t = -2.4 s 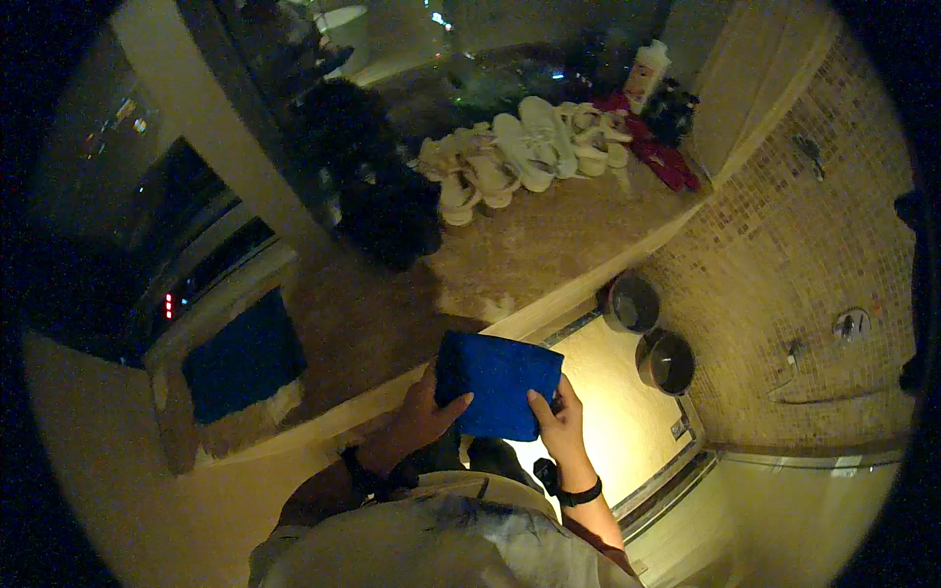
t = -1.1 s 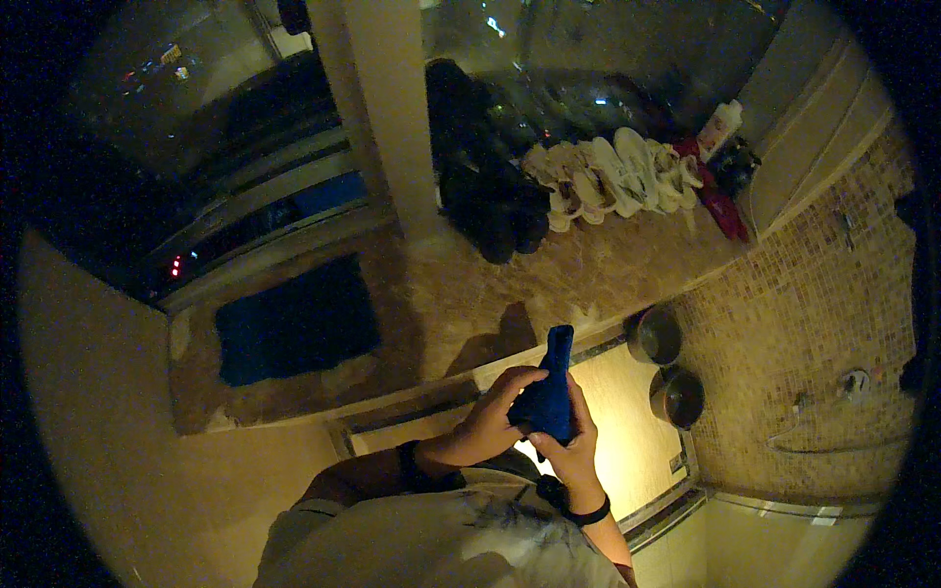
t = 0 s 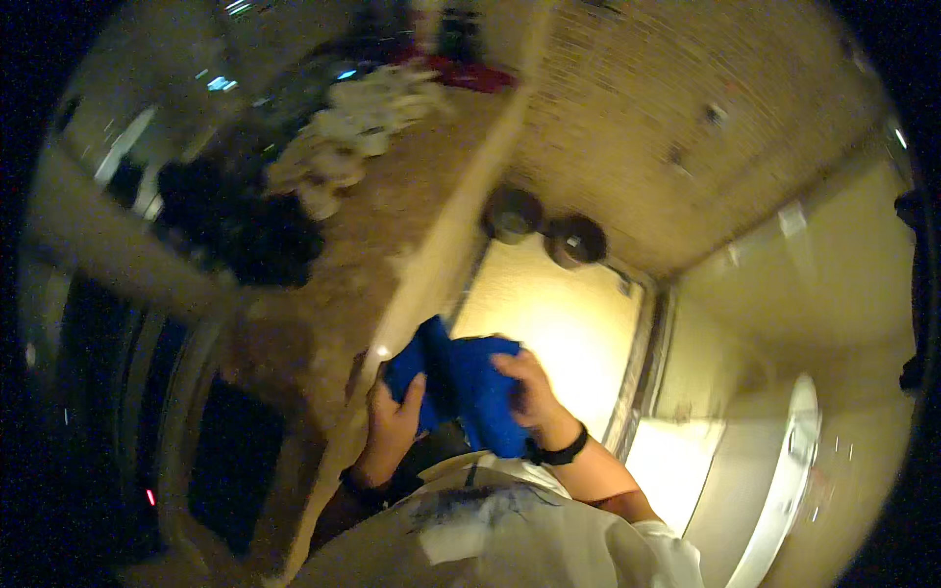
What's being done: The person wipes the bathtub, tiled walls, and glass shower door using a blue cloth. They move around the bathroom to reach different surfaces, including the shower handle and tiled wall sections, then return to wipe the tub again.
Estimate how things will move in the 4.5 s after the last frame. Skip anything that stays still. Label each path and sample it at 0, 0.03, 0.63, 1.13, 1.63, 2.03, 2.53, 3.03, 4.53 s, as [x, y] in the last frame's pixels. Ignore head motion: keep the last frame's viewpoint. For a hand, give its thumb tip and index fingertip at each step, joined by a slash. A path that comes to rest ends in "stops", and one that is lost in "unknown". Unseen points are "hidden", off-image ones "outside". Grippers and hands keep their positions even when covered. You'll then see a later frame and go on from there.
blue cleaning cloth: [459, 385] [459, 394] [572, 429] [687, 472] [706, 516] [739, 500] [765, 481] [768, 473] [748, 547]
left hand: [414, 377]/[401, 358] [421, 384]/[410, 363] [565, 412]/[559, 360] [680, 466]/[678, 454] [707, 507]/[723, 492] [739, 489]/[741, 480] [759, 475]/[766, 466] [771, 451]/[768, 455] [750, 537]/[754, 538]
right hand: [495, 352]/[466, 345] [485, 365]/[460, 359] [613, 405]/[589, 395] [699, 481]/[706, 477] [714, 518]/[718, 515] [745, 510]/[744, 509] [767, 492]/[774, 489] [769, 472]/[782, 466] [744, 555]/[747, 558]

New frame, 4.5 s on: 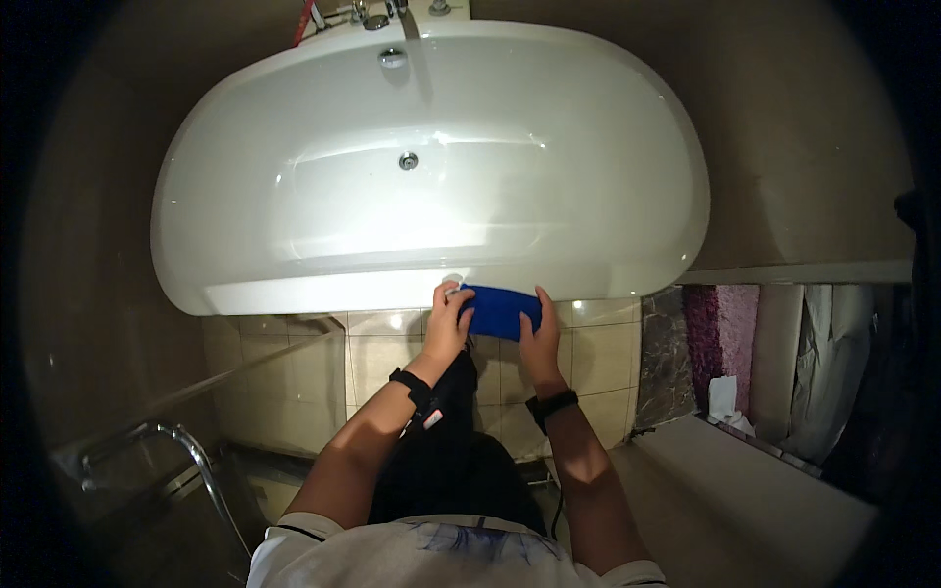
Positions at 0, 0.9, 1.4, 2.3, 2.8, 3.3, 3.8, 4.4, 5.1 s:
blue cleaning cloth: [498, 312] [567, 285] [592, 286] [644, 267] [554, 281] [579, 277] [484, 286] [488, 278] [456, 280]
left hand: [468, 311]/[471, 295] [560, 311]/[563, 277] [584, 311]/[587, 277] [636, 288]/[634, 260] [541, 302]/[539, 273] [578, 300]/[570, 273] [491, 308]/[472, 288] [496, 298]/[473, 279] [468, 298]/[439, 284]
right hand: [524, 314]/[536, 290] [568, 307]/[571, 280] [596, 302]/[596, 280] [643, 282]/[643, 260] [546, 306]/[548, 274] [579, 307]/[578, 276] [505, 310]/[486, 292] [512, 298]/[485, 288] [481, 293]/[455, 288]

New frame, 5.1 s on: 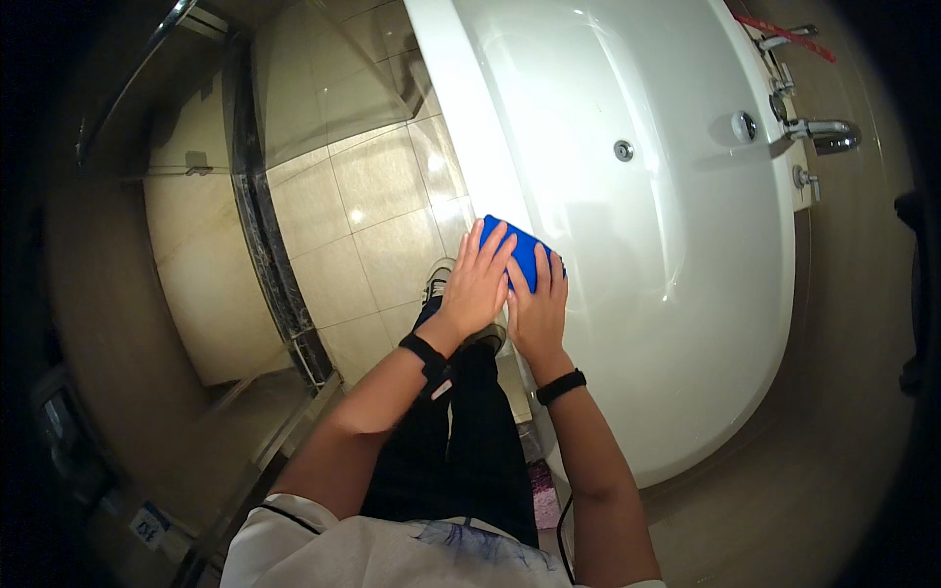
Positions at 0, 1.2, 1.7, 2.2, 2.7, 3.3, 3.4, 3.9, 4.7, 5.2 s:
blue cleaning cloth: [520, 254] [481, 131] [474, 103] [486, 153] [475, 130] [468, 97] [468, 94] [291, 66] [275, 30] [267, 65]
left hand: [501, 274]/[511, 236] [466, 158]/[469, 116] [463, 129]/[467, 90] [476, 179]/[480, 140] [466, 157]/[468, 117] [466, 122]/[466, 91] [469, 118]/[466, 89] [291, 93]/[285, 66] [280, 56]/[266, 38] [261, 78]/[254, 69]
right hand: [511, 289]/[511, 256] [476, 167]/[472, 134] [472, 142]/[468, 108] [485, 188]/[479, 156] [483, 163]/[472, 136] [475, 135]/[468, 105] [474, 131]/[467, 101] [300, 83]/[280, 73] [289, 47]/[274, 44] [282, 75]/[267, 76]

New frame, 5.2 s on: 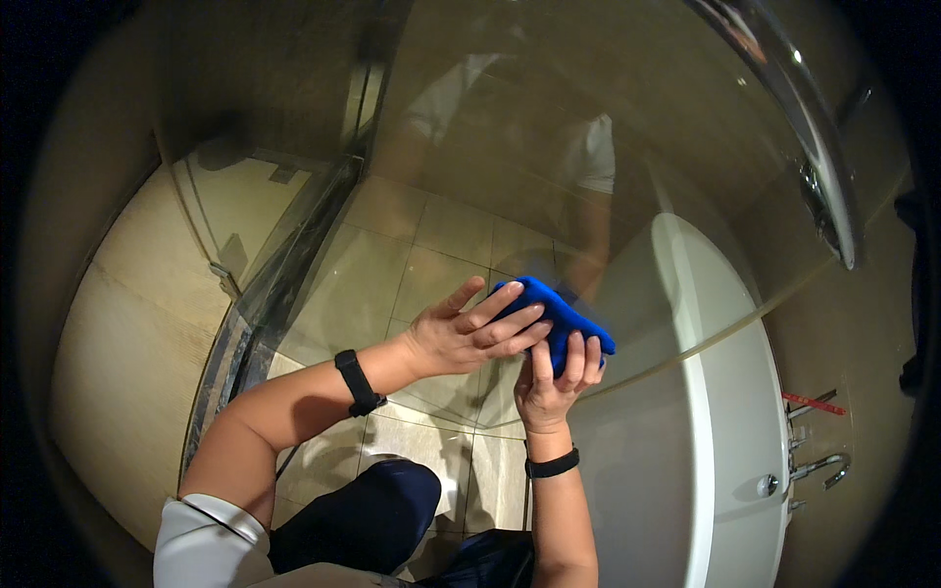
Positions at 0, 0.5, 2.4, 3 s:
blue cleaning cloth: [553, 320] [518, 232] [344, 101] [314, 102]
left hand: [517, 323]/[559, 317] [471, 270]/[504, 233] [289, 154]/[308, 104] [270, 151]/[286, 100]
right hand: [537, 346]/[535, 333] [510, 287]/[500, 256] [350, 175]/[317, 143] [323, 170]/[293, 138]

